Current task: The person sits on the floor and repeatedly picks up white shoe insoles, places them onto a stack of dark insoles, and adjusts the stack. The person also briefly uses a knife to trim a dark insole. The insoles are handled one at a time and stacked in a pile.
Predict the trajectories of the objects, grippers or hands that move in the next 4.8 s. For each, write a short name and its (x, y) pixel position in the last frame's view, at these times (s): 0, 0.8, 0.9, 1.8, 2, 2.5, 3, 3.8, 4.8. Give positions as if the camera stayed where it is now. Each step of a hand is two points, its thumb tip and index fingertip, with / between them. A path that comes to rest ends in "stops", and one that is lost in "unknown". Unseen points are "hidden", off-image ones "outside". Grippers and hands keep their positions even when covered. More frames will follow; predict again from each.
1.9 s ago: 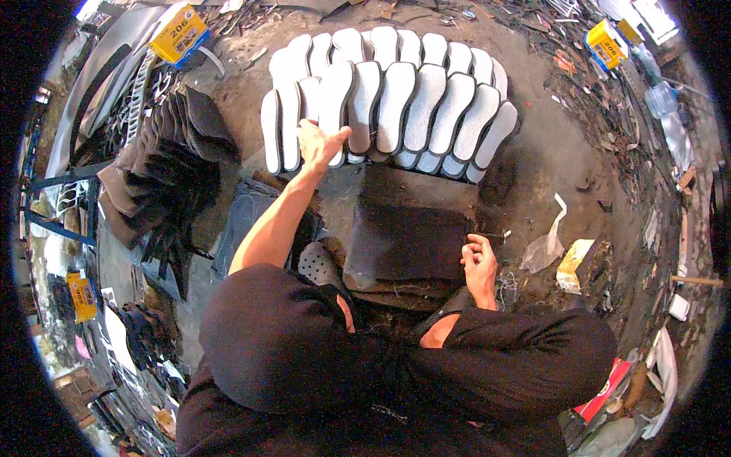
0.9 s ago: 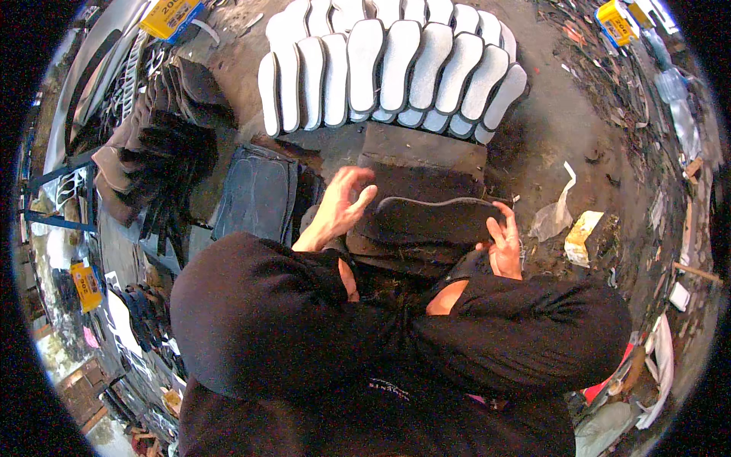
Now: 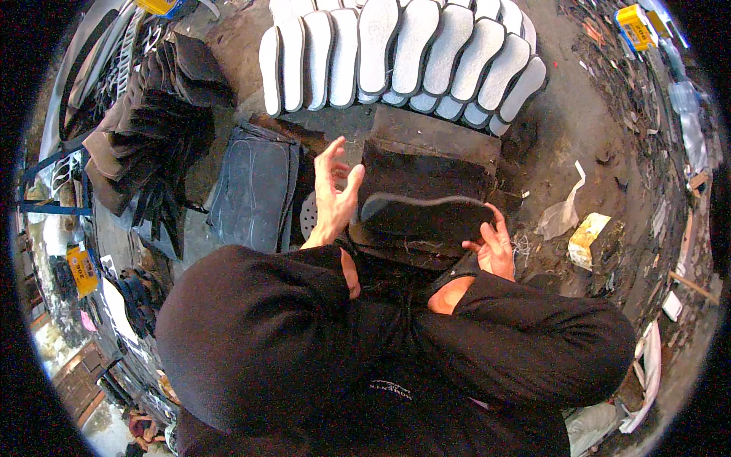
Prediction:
white insole with dark underside: (425, 215) (427, 176) (427, 176) (435, 175) (419, 176) stops
white insole with dark underside: outside outside outside outside outside outside outside (440, 221) (495, 150)
dark rubber sheet: (425, 197) (425, 197) (425, 197) (425, 197) (425, 197) (425, 197) (425, 197) (425, 197) (411, 188)
left hand: (360, 168)/(345, 142) (371, 171)/(362, 161) (369, 170)/(360, 161) (379, 182)/(404, 157) (384, 192)/(408, 162) outside outside (409, 178)/(410, 148) (380, 208)/(387, 199)
right hand: (486, 224)/(488, 204) (478, 189)/(485, 176) (477, 189)/(483, 176) (462, 162)/(486, 131) (428, 180)/(439, 148) (457, 202)/(470, 183) (477, 208)/(482, 197) (480, 176)/(472, 156) (535, 203)/(533, 189)

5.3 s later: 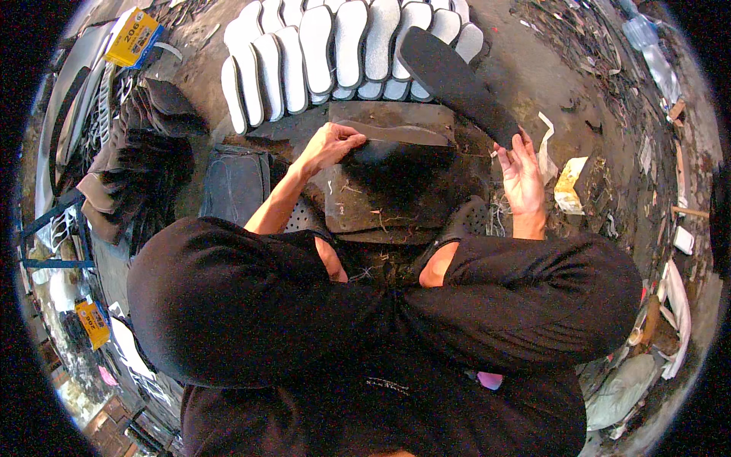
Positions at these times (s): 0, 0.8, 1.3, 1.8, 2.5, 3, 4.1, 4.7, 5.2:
white insole with dark underside: (395, 134) (388, 145) (388, 145) (388, 145) (388, 145) hidden (361, 146) (325, 142) hidden
white insole with dark underside: (459, 86) (389, 179) (388, 179) (388, 179) (382, 182) hidden hidden hidden hidden
dark rubber sheet: (395, 158) (388, 162) (388, 162) (388, 162) (384, 163) hidden (351, 161) (318, 160) (88, 215)
left hand: (364, 139)/(360, 143) (339, 180)/(330, 174) (339, 179)/(329, 173) (341, 182)/(329, 175) (342, 170)/(314, 159) (355, 173)/(345, 169) (354, 172)/(345, 178) (314, 185)/(303, 177) (109, 229)/(102, 221)
right hand: (520, 140)/(517, 127) (445, 181)/(450, 171) (446, 184)/(449, 174) (443, 186)/(457, 179) (436, 162)/(452, 144) (459, 159)/(471, 161) (444, 142)/(452, 150) (437, 141)/(444, 149) (435, 141)/(441, 150)

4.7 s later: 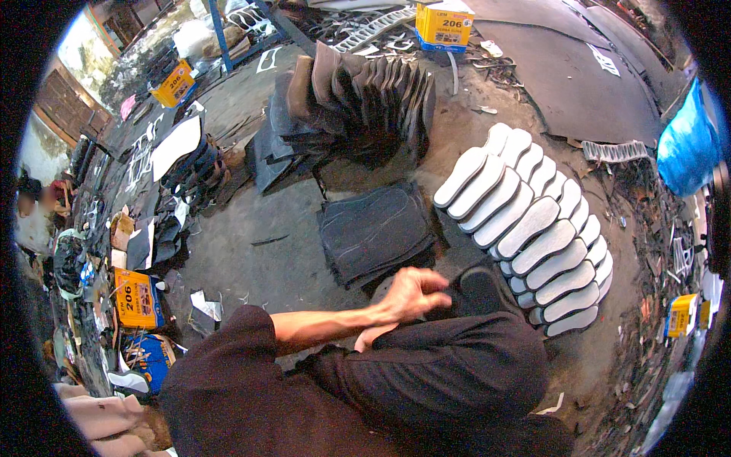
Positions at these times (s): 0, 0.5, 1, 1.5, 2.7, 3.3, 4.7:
dark rubber sheet: (471, 296) (314, 72) (320, 77) stops
dark rubber sheet: (375, 232) (375, 232) (385, 232) (386, 231) (342, 236) (573, 262) (556, 311)
left hand: (448, 301)/(446, 286) (305, 100)/(311, 90) (371, 226)/(361, 205) (373, 223)/(365, 212) (319, 210)/(331, 201) (546, 226)/(563, 220) (521, 255)/(529, 248)
right hand: (503, 347)/(498, 354) (502, 347)/(497, 354) (505, 350)/(498, 357) (502, 352)/(494, 358) (498, 354)/(484, 356) (526, 327)/(495, 310) (582, 368)/(565, 356)

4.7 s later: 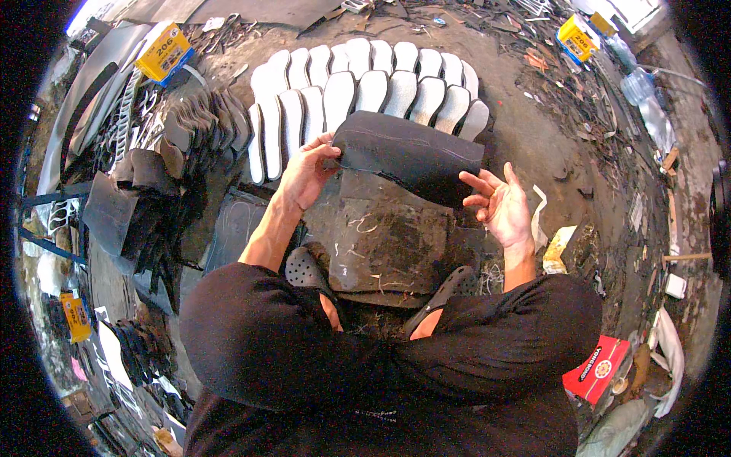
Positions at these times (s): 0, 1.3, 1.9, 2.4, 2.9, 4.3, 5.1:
white insole with dark underside: (338, 98) (323, 111) (417, 237) (410, 266) (401, 231) (395, 221) (402, 220)
dark rubber sheet: (408, 157) (397, 239) (397, 239) (397, 243) (394, 249) stops
left hand: (337, 149)/(338, 136) (325, 129)/(311, 130) (350, 217)/(353, 200) (345, 248)/(354, 237) (353, 227)/(346, 219) (349, 223)/(336, 222) (376, 73)/(356, 65)
right hand: (510, 162)/(480, 171) (454, 244)/(458, 237) (463, 238)/(468, 221) (457, 259)/(460, 244) (448, 235)/(456, 220) (437, 208)/(457, 180) (437, 233)/(448, 217)

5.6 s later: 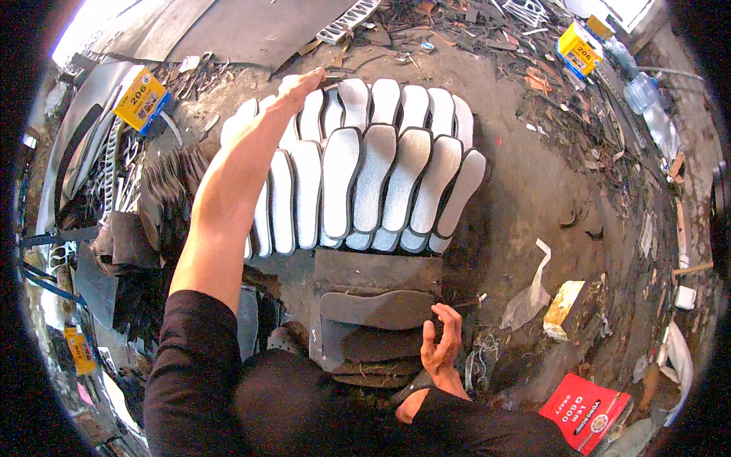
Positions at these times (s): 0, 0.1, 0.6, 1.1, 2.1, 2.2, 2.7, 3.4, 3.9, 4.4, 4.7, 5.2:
white insole with dark underside: (377, 308) (377, 308) (377, 308) (377, 308) (377, 308) (367, 309) (376, 296) (373, 290) stops
white insole with dark underside: (321, 83) (307, 78) (300, 78) (407, 258) (434, 283) (436, 279) (429, 275) (370, 325) stops
dark rubber sheet: (372, 332) (372, 332) (372, 332) (372, 332) (377, 327) (375, 319) (380, 312) (372, 307) stops
left hand: (311, 73)/(303, 83) (306, 70)/(293, 84) (291, 60)/(307, 59) (365, 326)/(368, 281) (361, 346)/(360, 336) (364, 326)/(360, 322) (366, 330)/(363, 319) (321, 316)/(314, 303) (321, 313)/(314, 302) (323, 316)/(317, 306) (322, 313)/(312, 308) (365, 311)/(358, 276)
right hand: (424, 321)/(431, 307) (423, 321)/(428, 309) (427, 316)/(425, 307) (468, 298)/(465, 281) (480, 314)/(487, 299) (490, 317)/(496, 303) (489, 314)/(492, 297) (426, 328)/(431, 314) (426, 327)/(430, 314) (426, 325)/(431, 311) (420, 324)/(432, 316) (381, 311)/(395, 278)

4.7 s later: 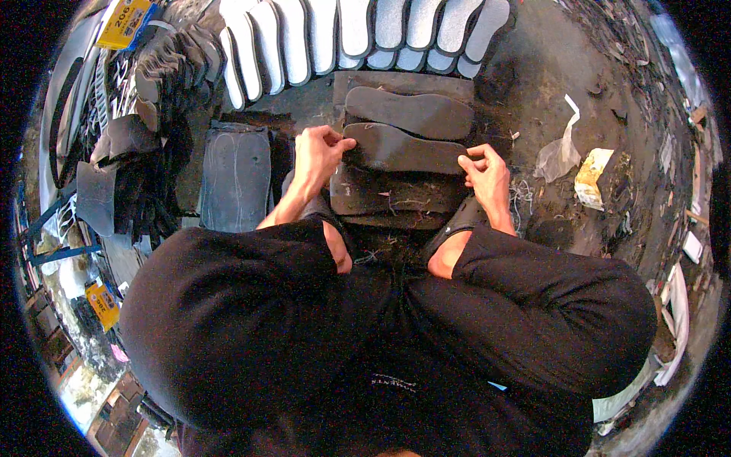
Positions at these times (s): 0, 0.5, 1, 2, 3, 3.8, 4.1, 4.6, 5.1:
white insole with dark underside: (355, 21) (355, 21) (355, 21) (355, 21) (355, 21) (349, 3) outside (371, 29) (175, 38)
white insole with dark underside: (388, 18) (388, 18) (388, 18) (388, 18) (388, 18) (388, 18) outside (416, 23) outside
dark rubber sheet: (407, 133) (407, 133) (303, 113) (129, 113) (129, 97) stops
dark rubber sheet: (236, 179) (236, 179) (236, 179) (236, 179) (379, 70) (404, 136) stops
left hand: (352, 142)/(339, 140) (401, 135)/(393, 93) (371, 124)/(360, 128) (176, 130)/(165, 126) (364, 123)/(368, 94) (383, 50)/(333, 29) (375, 23)/(345, 23) (390, 69)/(357, 69) (201, 83)/(233, 54)
right hand: (458, 159)/(470, 154) (419, 134)/(434, 98) (481, 123)/(483, 123) (486, 131)/(481, 133) (493, 119)/(459, 130) (471, 149)/(477, 151) (481, 155)/(484, 155) (415, 57)/(409, 52) (400, 17)/(403, 14)

